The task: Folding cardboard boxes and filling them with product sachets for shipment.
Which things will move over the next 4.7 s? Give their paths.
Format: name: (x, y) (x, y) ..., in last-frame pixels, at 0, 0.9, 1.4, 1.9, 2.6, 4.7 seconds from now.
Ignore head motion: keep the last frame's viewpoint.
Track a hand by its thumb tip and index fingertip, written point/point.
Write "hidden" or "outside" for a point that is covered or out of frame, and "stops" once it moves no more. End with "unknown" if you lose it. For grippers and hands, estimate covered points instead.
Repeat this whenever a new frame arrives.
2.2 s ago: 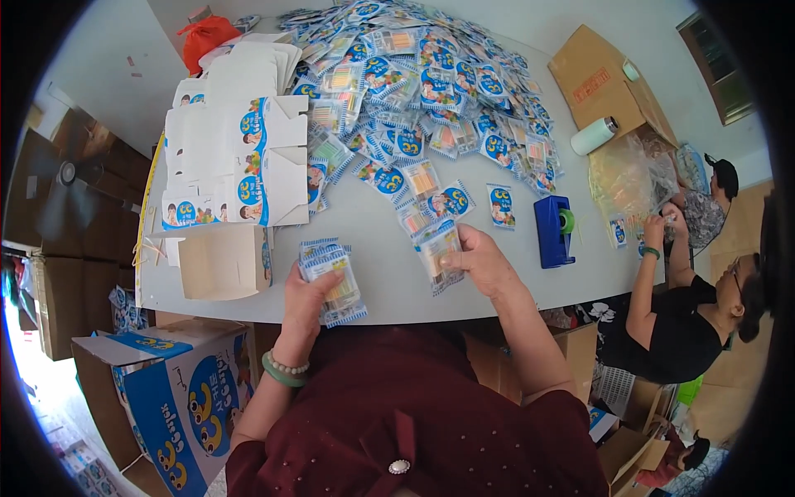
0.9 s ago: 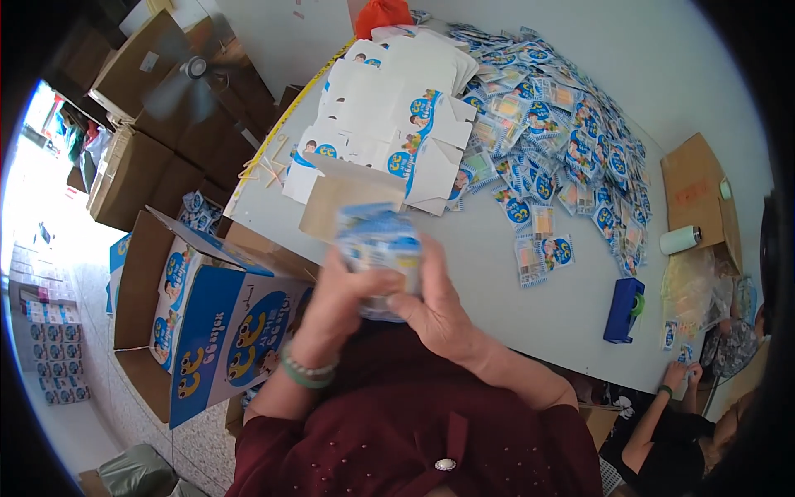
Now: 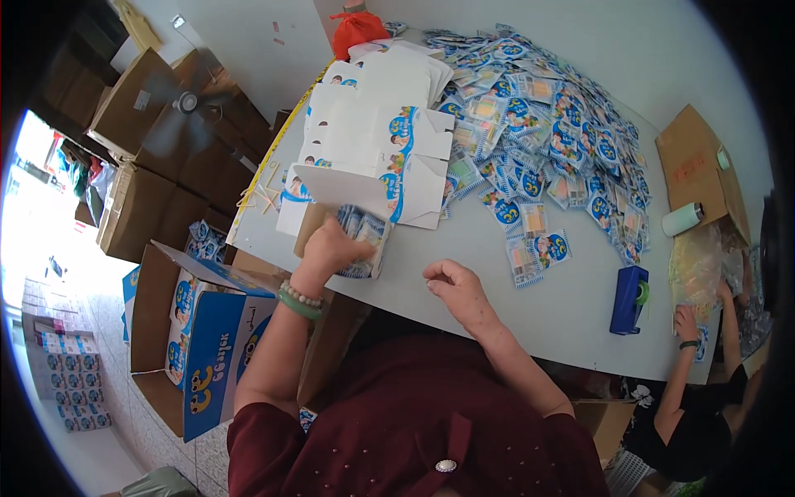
stack of blue candy sachets: (551, 247) (540, 252) (503, 271) (468, 259) (442, 257) (429, 270)
left hand: (371, 251)/(334, 228) (427, 289)/(430, 276) (479, 286)/(479, 282) (473, 259)/(475, 248) (442, 246)/(446, 242) (430, 259)/(435, 256)
right hand: (429, 285)/(425, 277) (556, 253)/(552, 240) (511, 266)/(522, 267) (538, 234)/(548, 234) (508, 252)/(504, 245) (520, 275)/(527, 264)

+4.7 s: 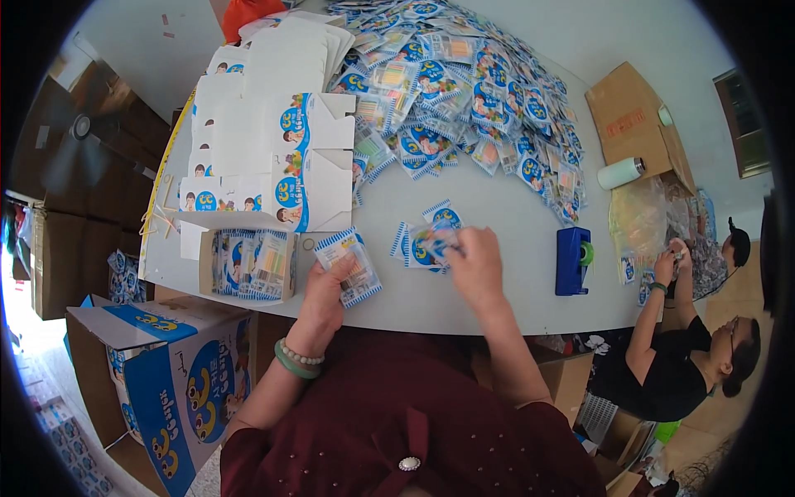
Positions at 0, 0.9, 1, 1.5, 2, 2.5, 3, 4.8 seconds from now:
small bunch of candy sachets: hidden hidden hidden hidden hidden (458, 225) (458, 225) (477, 237)
left hand: (348, 256)/(352, 249) (369, 261)/(362, 250) (368, 261)/(362, 250) (360, 260)/(360, 247) (347, 261)/(342, 249) (340, 258)/(340, 246) (339, 257)/(339, 246) (355, 273)/(358, 259)
right hand: (450, 255)/(456, 242) (417, 254)/(427, 240) (432, 246)/(443, 234) (368, 264)/(382, 252) (351, 170)/(372, 159) (472, 259)/(485, 235) (465, 275)/(461, 265) (491, 232)/(501, 231)

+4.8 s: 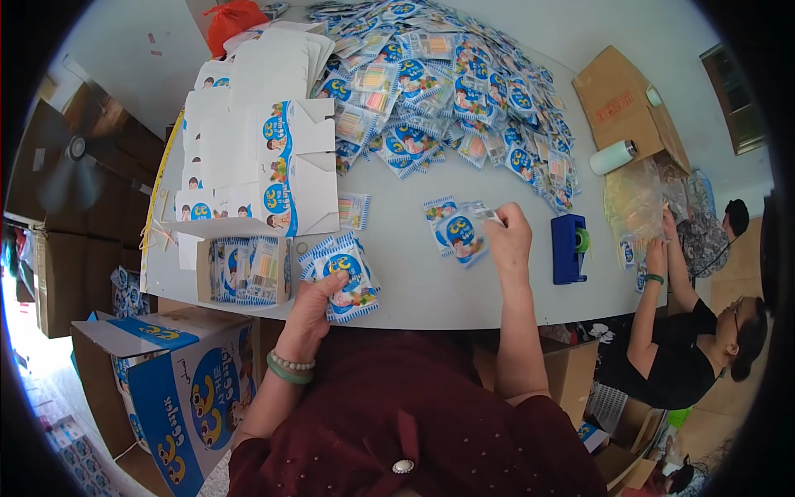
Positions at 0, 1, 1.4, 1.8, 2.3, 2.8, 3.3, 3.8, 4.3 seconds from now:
stack of blue candy sachets: (342, 277) (345, 282) (346, 282) (347, 283) (340, 298) (341, 292) (338, 292) (340, 292) (346, 290)
small bunch of candy sachets: (470, 230) (451, 238) (453, 227) (419, 231) (363, 233) (441, 250) (414, 251) (454, 214) (439, 233)
single clear-backed candy sachet: hidden hidden hidden hidden hidden hidden (472, 149) (450, 180) (426, 233)
left hand: (347, 274)/(350, 260) (351, 280)/(351, 264) (353, 280)/(355, 265) (353, 280)/(355, 265) (348, 297)/(348, 279) (348, 291)/(351, 276) (344, 291)/(347, 276) (344, 292)/(346, 275) (353, 288)/(354, 275)
right hand: (483, 224)/(493, 222) (453, 253)/(470, 241) (456, 230)/(465, 222) (425, 233)/(436, 219) (382, 225)/(354, 216) (440, 253)/(437, 233) (414, 252)/(429, 228) (459, 224)/(451, 196) (444, 241)/(458, 222)

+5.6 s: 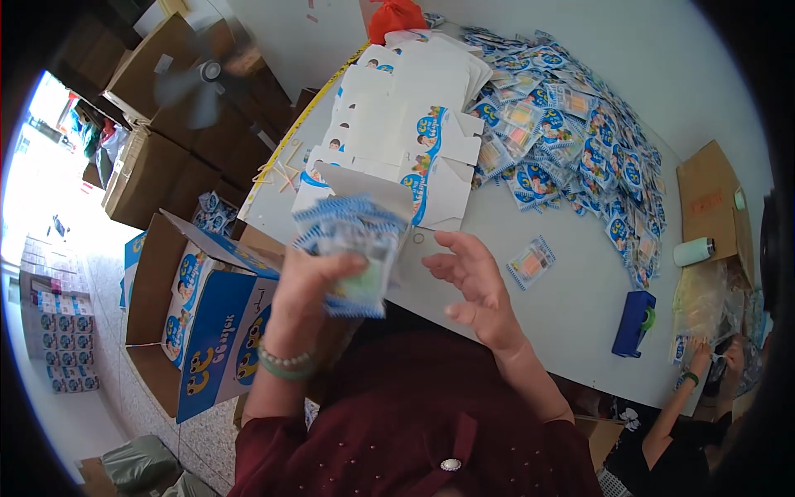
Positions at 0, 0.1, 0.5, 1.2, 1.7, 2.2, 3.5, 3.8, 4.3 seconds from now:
open printed display box: (366, 205) (366, 205) (366, 205) (366, 205) (359, 227) (413, 249) (436, 261) (435, 262) (440, 278)
stack of blue candy sachets: (352, 252) (332, 229) (374, 233) (367, 237) (367, 237) (413, 259) (437, 270) (436, 271) hidden
left hand: (365, 263)/(359, 223) (350, 238)/(330, 203) (382, 248)/(347, 208) (344, 249)/(331, 231) (348, 265)/(348, 263) (384, 259)/(374, 254) (406, 254)/(404, 229) (407, 256)/(408, 226) (398, 306)/(425, 270)
right hand: (446, 314)/(451, 238) (448, 303)/(447, 244) (444, 295)/(436, 270) (426, 294)/(422, 284) (427, 280)/(424, 272) (439, 246)/(447, 225) (453, 253)/(457, 219) (460, 249)/(455, 223) (463, 265)/(454, 253)

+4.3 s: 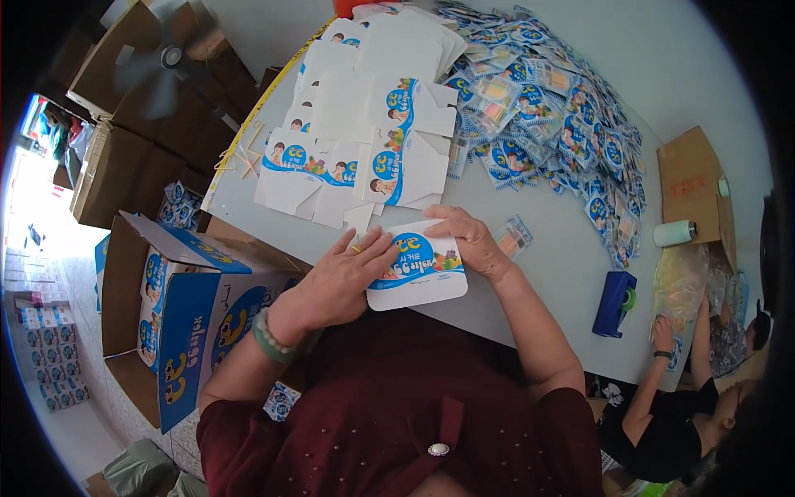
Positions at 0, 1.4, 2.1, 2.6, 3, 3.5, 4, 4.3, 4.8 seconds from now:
open printed display box: (414, 263) (402, 238) (401, 234) (400, 236) (407, 231) (403, 228) (407, 225) (408, 226) (401, 226)
left hand: (371, 293)/(398, 254) (386, 272)/(396, 239) (394, 268)/(396, 249) (388, 274)/(398, 248) (390, 273)/(402, 245) (392, 260)/(401, 226) (395, 256)/(402, 225) (396, 256)/(402, 225) (387, 257)/(397, 224)
right hand: (437, 246)/(427, 235) (428, 275)/(422, 243) (427, 269)/(417, 244) (433, 273)/(420, 254) (440, 269)/(425, 256) (607, 312)/(618, 306) (612, 320)/(610, 320) (616, 328)/(616, 325) (598, 336)/(599, 335)

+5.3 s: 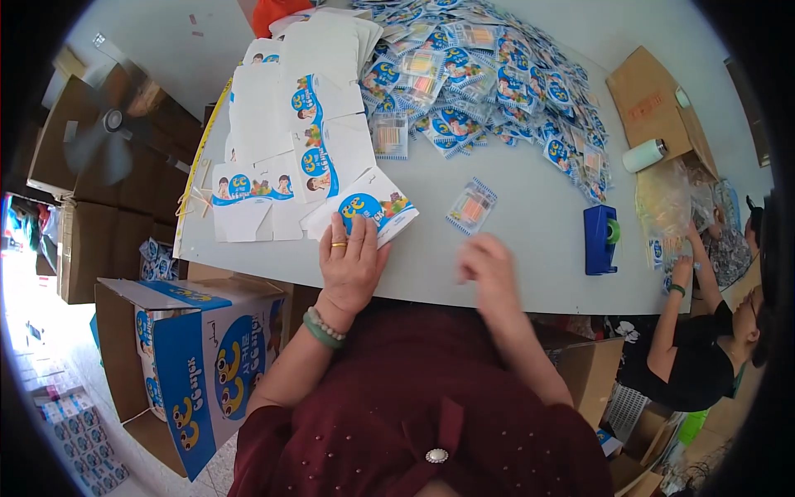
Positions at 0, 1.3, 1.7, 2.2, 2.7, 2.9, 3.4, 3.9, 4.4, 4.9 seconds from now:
open printed display box: (370, 212) (372, 200) (353, 264) (128, 380) (182, 396) (182, 392) (182, 392) hidden hidden hidden
left hand: (384, 247)/(370, 223) (386, 225)/(380, 181) (372, 302)/(336, 213) (142, 394)/(102, 345) (208, 423)/(173, 377) (202, 428)/(188, 407) (150, 400)/(126, 375) (324, 224)/(318, 217) (352, 217)/(334, 183) (269, 182)/(276, 169)
right hand: (469, 253)/(468, 255) (435, 229)/(433, 221) (435, 224)/(435, 215) (453, 222)/(450, 215) (451, 222)/(447, 216) (452, 224)/(447, 217) (419, 229)/(421, 230) (360, 168)/(374, 153) (368, 192)/(375, 192) (419, 132)/(433, 101)

